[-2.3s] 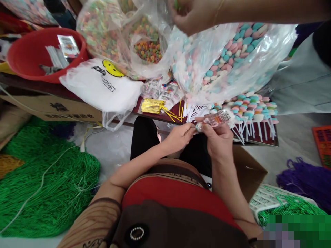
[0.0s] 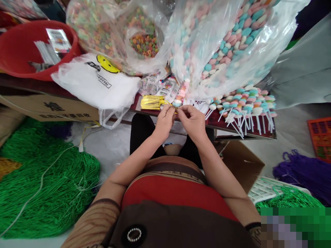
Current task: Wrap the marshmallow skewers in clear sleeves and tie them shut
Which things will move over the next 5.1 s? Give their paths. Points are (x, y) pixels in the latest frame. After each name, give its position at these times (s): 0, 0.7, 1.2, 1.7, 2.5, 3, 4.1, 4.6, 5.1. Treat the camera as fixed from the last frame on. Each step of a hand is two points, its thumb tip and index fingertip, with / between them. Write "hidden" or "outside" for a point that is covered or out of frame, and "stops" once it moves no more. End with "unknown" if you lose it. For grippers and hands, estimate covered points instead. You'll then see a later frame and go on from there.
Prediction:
sleeved marshmallow skewer: (181, 94) (196, 101) (188, 98) (186, 98) (188, 97) (188, 97) (192, 98) (192, 100) (187, 97)
gold twist tie: (175, 111) (183, 116) (181, 111) (179, 110) (185, 112) (185, 111) (187, 112) (184, 114) (180, 111)
left hand: (176, 105)/(172, 113) (183, 113)/(182, 120) (179, 107)/(177, 112) (180, 107)/(176, 113) (183, 108)/(179, 114) (181, 108)/(177, 116) (183, 107)/(179, 115) (182, 109)/(180, 115) (178, 107)/(178, 113)
right hand: (179, 110)/(178, 112) (185, 112)/(183, 115) (184, 112)/(182, 115) (181, 112)/(177, 110) (185, 113)/(183, 113) (188, 112)/(186, 113) (191, 110)/(190, 113) (189, 117)/(186, 109) (181, 114)/(178, 111)

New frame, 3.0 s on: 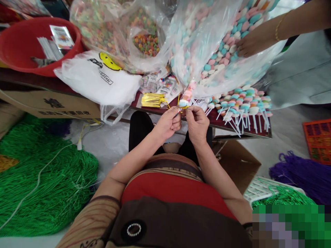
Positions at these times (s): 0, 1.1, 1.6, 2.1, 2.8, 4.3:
left hand: (181, 105)/(177, 113) (183, 105)/(178, 112) (182, 106)/(179, 112) (178, 104)/(177, 110) (176, 102)/(176, 108) (190, 113)/(188, 117)
right hand: (187, 109)/(185, 110) (190, 108)/(189, 110) (188, 114)/(185, 106) (180, 111)/(178, 108) (181, 106)/(182, 108) (186, 113)/(191, 119)

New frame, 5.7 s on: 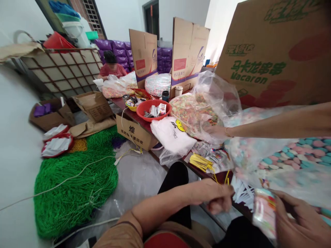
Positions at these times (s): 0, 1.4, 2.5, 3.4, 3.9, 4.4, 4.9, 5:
sleeved marshmallow skewer: hidden (240, 182) outside hidden hidden hidden hidden hidden
gold twist tie: hidden (237, 200) outside hidden hidden hidden hidden hidden
pastel marshmallow skewer: hidden hidden hidden hidden hidden (293, 204) (263, 193) (255, 187)
left hand: (234, 185)/(229, 210) (225, 171)/(247, 202) (226, 192)/(232, 193) (223, 177)/(226, 176) (249, 188)/(257, 189) (244, 181)/(251, 184) (276, 183)/(282, 174) (265, 180)/(266, 173)

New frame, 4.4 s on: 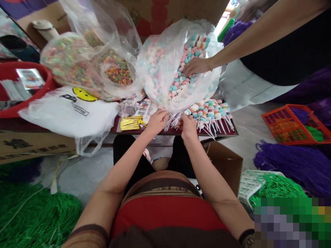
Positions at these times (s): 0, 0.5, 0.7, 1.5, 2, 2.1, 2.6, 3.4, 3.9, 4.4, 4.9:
pastel marshmallow skewer: (188, 112) (172, 118) (167, 119) (158, 124) (162, 126) (162, 126) (171, 116) (176, 117) (180, 116) (184, 99) (197, 112)
clear printed sleeve: hidden hidden hidden hidden hidden hidden hidden hidden (145, 104) (168, 114) (169, 127)
left hand: (166, 115)/(170, 114) (173, 107)/(176, 97) (167, 110)/(168, 103) (142, 106)/(148, 107) (153, 108)/(158, 114) (154, 110)/(159, 115) (133, 117)/(137, 117) (143, 105)/(144, 103) (142, 101)/(142, 101) (165, 118)/(166, 120) (164, 124)/(156, 133)
right hand: (181, 115)/(182, 117) (168, 133)/(169, 136) (170, 133)/(169, 135) (165, 139)/(161, 136) (168, 138)/(163, 137) (166, 137)/(163, 138) (170, 130)/(171, 134) (173, 131)/(173, 134) (175, 129)/(176, 133) (173, 114)/(182, 120) (176, 125)/(183, 128)

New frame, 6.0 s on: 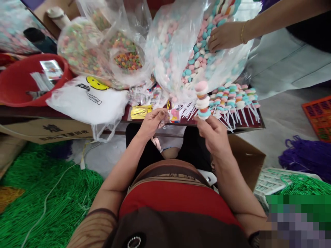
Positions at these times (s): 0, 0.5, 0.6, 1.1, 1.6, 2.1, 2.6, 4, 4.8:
pastel marshmallow skewer: (200, 111) (194, 119) (195, 118) (197, 120) (207, 103) (199, 105) (207, 116) (190, 125) (181, 113)
clear printed sleeve: (169, 116) (166, 116) (166, 116) (168, 118) (180, 123) (181, 127) (167, 114) (171, 119) (171, 99)
left hand: (166, 111)/(168, 115) (164, 109)/(168, 113) (164, 109)/(169, 113) (166, 112)/(170, 114) (179, 119)/(180, 123) (180, 123)/(177, 126) (160, 111)/(162, 114) (163, 102)/(182, 119) (187, 114)/(183, 115)

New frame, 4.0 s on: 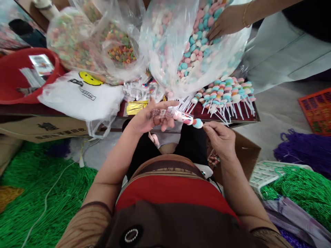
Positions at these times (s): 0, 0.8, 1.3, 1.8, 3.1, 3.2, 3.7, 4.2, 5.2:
pastel marshmallow skewer: (185, 118) (176, 107) (172, 103) (161, 96) (177, 95) (173, 94) (169, 98) (196, 112) (135, 98)
clear printed sleeve: (165, 113) (165, 92) (163, 89) (162, 97) (177, 98) (174, 97) (169, 99) (196, 112) (135, 98)
left hand: (157, 95)/(177, 113) (181, 107)/(178, 108) (171, 100)/(175, 93) (181, 108)/(184, 113) (175, 106)/(177, 111) (177, 106)/(182, 110) (180, 112)/(178, 123) (188, 125)/(184, 130) (138, 103)/(142, 113)
right hand: (204, 126)/(201, 127) (187, 126)/(184, 123) (186, 127)/(179, 125) (181, 125)/(173, 126) (179, 124)/(171, 120) (178, 125)/(171, 119) (180, 123)/(177, 124) (184, 112)/(185, 114) (164, 110)/(165, 112)

